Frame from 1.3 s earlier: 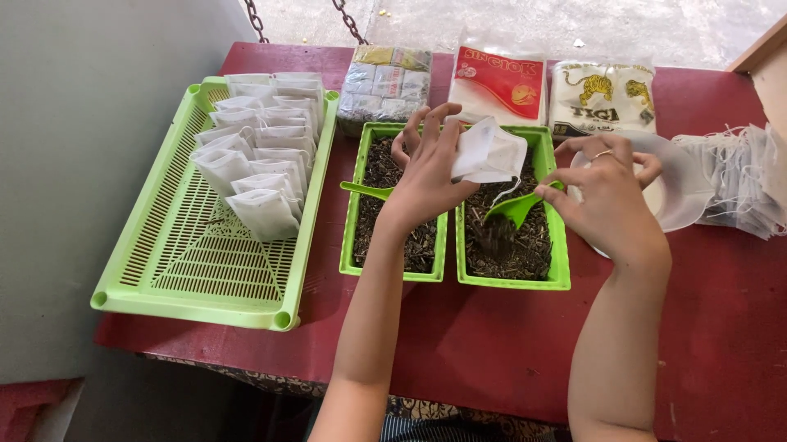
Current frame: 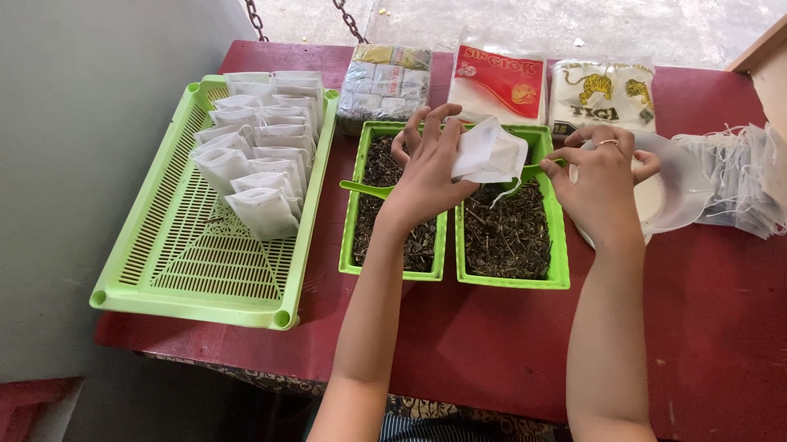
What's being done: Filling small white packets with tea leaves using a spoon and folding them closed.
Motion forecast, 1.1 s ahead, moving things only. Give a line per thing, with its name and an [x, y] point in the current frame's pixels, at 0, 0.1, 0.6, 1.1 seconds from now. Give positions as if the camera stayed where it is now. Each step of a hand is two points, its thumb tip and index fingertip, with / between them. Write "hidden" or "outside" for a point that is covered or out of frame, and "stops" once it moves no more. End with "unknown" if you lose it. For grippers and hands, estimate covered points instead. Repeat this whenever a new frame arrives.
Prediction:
green plastic spoon: [531, 173] [530, 164] [520, 195] [534, 177]
right hand: [547, 163]/[552, 164] [550, 161]/[554, 159] [539, 180]/[539, 182] [554, 160]/[553, 170]

